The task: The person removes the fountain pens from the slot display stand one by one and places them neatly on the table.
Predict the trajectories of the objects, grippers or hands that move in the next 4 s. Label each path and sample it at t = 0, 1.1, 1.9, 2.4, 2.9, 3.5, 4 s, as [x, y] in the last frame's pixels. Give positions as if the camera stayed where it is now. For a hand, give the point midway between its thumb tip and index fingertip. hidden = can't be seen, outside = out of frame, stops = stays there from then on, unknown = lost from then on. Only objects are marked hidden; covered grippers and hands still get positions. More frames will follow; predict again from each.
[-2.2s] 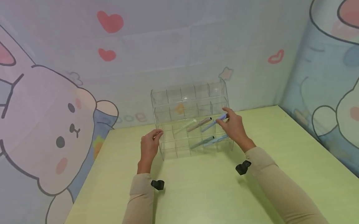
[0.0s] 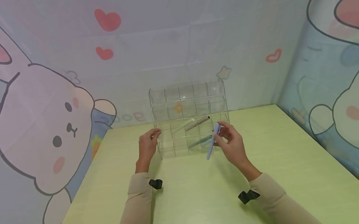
lavender fountain pen: [213, 141] [197, 168] [197, 178] stops
right hand: [212, 128] [193, 150] [192, 160] [192, 166] [192, 164] [192, 164] [199, 154]

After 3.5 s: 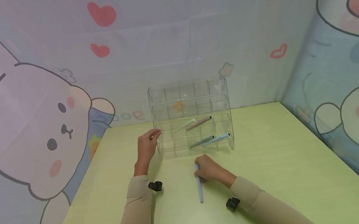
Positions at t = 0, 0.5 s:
right hand: [193, 166] [201, 155]

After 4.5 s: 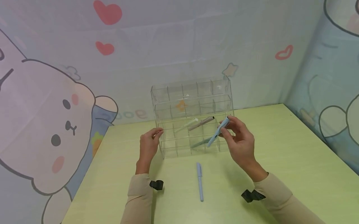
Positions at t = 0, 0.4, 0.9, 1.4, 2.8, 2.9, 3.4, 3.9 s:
light blue fountain pen: [219, 131] [212, 137] [210, 145] [209, 154] [206, 175] [206, 176] [205, 179] [206, 181]
right hand: [220, 123] [215, 127] [210, 131] [205, 137] [201, 155] [201, 156] [201, 162] [203, 166]

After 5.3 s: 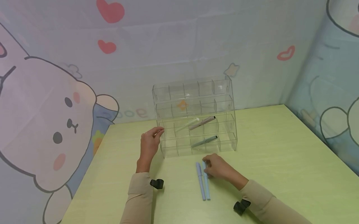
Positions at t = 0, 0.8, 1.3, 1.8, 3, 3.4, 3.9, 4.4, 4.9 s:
taupe fountain pen: [203, 123] [203, 123] [203, 123] [203, 123] [203, 123] [203, 123] [203, 123] [209, 120] [219, 116]
right hand: [202, 162] [206, 147] [213, 133] [213, 122] [204, 119] [204, 118] [205, 117] [212, 115] [224, 111]

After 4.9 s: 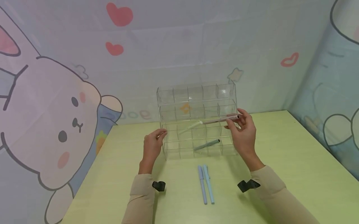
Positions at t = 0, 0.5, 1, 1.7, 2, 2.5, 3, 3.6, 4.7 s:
taupe fountain pen: [222, 119] [228, 123] [237, 122] [242, 130] [238, 124] [237, 124] [237, 127] [231, 142] [223, 176]
right hand: [228, 114] [235, 113] [244, 111] [243, 112] [238, 112] [236, 113] [235, 114] [229, 123] [210, 156]

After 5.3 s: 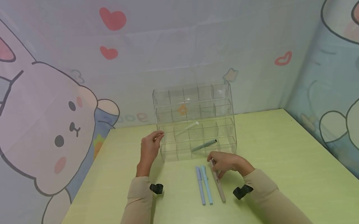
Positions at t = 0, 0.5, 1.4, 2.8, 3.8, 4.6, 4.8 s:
right hand: [207, 163] [206, 164] [206, 166] [210, 145] [198, 124] [191, 122] [190, 121]

